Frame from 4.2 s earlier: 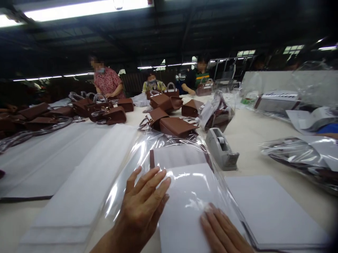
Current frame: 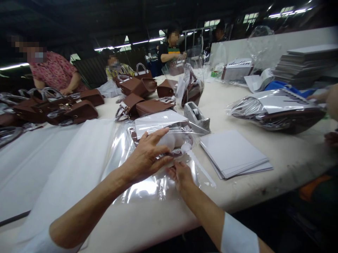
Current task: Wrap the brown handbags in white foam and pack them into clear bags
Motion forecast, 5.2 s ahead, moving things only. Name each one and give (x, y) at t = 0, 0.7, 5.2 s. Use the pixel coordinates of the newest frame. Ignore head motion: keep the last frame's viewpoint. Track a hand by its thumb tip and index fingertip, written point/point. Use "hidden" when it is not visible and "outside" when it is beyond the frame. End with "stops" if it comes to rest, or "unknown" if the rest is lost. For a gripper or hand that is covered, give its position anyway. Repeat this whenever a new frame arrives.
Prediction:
brown handbag wrapped in foam: (163, 135) (160, 133) (200, 74)
clear plastic bag: (169, 153) (161, 152) (204, 67)
white paper sheet: (158, 123) (152, 117) hidden
brown handbag: (154, 107) (154, 107) (140, 108)
left hand: (170, 157)/(171, 156) (161, 150)/(160, 147) (134, 85)/(136, 86)
right hand: (175, 161)/(176, 162) (181, 164)/(186, 166) (178, 59)/(176, 48)

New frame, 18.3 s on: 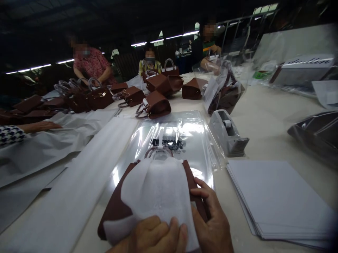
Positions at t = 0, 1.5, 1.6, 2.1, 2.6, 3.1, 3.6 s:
brown handbag: (153, 204) hidden hidden hidden (147, 203) (140, 206) (143, 209)
white foam sheet: (157, 195) hidden hidden hidden (152, 196) (147, 198) (152, 198)
piece of clear tape: hidden hidden hidden (233, 131) (236, 162) (179, 244) (182, 252)
right hand: (191, 205)/(191, 196) (264, 196)/(258, 171) (264, 172)/(260, 158) (239, 130)/(240, 131) (239, 159)/(244, 163) (176, 240)/outside outside/(197, 245)

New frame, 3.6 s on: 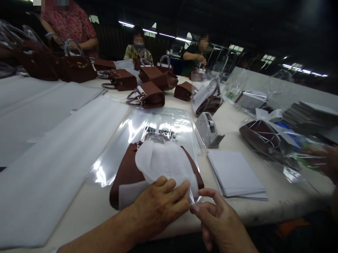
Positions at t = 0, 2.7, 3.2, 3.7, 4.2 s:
brown handbag: (156, 176) (157, 161) (156, 162) (160, 160) (161, 180)
white foam sheet: (164, 167) (165, 155) (161, 159) (164, 151) (159, 170)
left hand: (183, 206)/(189, 199) (145, 145)/(148, 143) (143, 147)/(148, 145) (133, 147)/(137, 136) (133, 196)/(130, 193)

